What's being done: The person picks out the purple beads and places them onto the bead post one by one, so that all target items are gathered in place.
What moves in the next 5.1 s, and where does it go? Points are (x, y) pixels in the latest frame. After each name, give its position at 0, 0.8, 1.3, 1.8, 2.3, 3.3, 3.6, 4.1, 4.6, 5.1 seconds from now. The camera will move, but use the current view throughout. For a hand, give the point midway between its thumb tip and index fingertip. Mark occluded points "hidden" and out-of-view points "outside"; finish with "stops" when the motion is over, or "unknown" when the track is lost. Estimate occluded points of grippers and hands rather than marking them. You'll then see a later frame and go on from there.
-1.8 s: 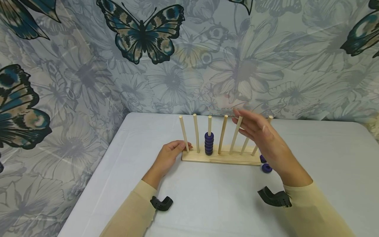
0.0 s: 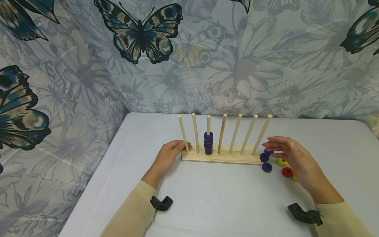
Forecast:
purple bead: (264, 157) (264, 157) (265, 158) (265, 158) (270, 161) (266, 159) (266, 158) (266, 156) (266, 153) (268, 150)
purple bead: (267, 167) (267, 167) (267, 167) (269, 170) (271, 171) (275, 175) stops
right hand: (284, 142) (272, 155) (270, 158) (270, 159) (272, 158) (270, 161) (271, 159) (271, 158) (271, 155) (273, 152)

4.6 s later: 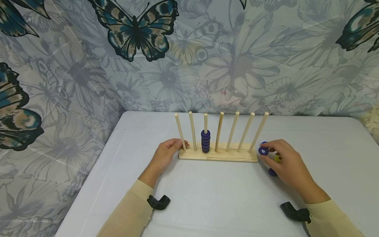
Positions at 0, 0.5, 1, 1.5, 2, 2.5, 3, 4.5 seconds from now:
purple bead: (264, 151) (265, 148) (266, 147) (266, 147) (265, 148) (265, 150) (254, 146) (213, 119)
right hand: (267, 153) (270, 150) (269, 147) (270, 149) (270, 151) (270, 151) (259, 149) (217, 121)

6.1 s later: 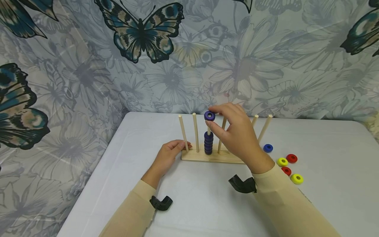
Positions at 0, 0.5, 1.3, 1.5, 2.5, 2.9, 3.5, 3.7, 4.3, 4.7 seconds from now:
purple bead: (210, 116) (209, 130) stops
right hand: (214, 116) (215, 117) (237, 107) (245, 107) (267, 116) (273, 122) (284, 136) (287, 142) (295, 155) (287, 167)

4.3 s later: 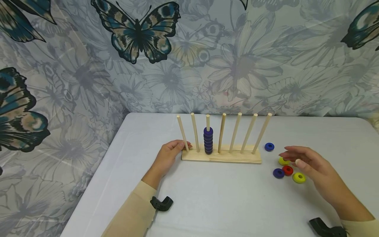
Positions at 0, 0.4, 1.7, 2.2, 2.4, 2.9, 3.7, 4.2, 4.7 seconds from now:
purple bead: (278, 173) (278, 173) (280, 168) (284, 164) (283, 165) (283, 164) (278, 165) (277, 167) (273, 169)
yellow bead: (284, 161) (284, 161) (283, 157) (279, 154) stops
right hand: (296, 154) (288, 166) (284, 170) (288, 167) (287, 167) (287, 167) (282, 168) (283, 168) (278, 171)

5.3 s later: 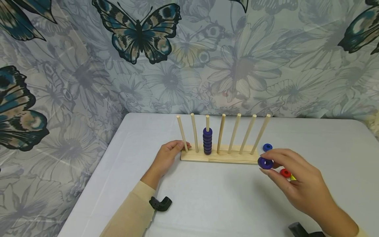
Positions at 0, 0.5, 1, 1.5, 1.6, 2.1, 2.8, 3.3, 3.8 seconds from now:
purple bead: (265, 163) (254, 154) (246, 145) (234, 139) (230, 138) (221, 124) (211, 113) (208, 114) (207, 116)
right hand: (270, 166) (259, 157) (249, 147) (237, 141) (234, 141) (223, 127) (215, 115) (211, 115) (210, 116)

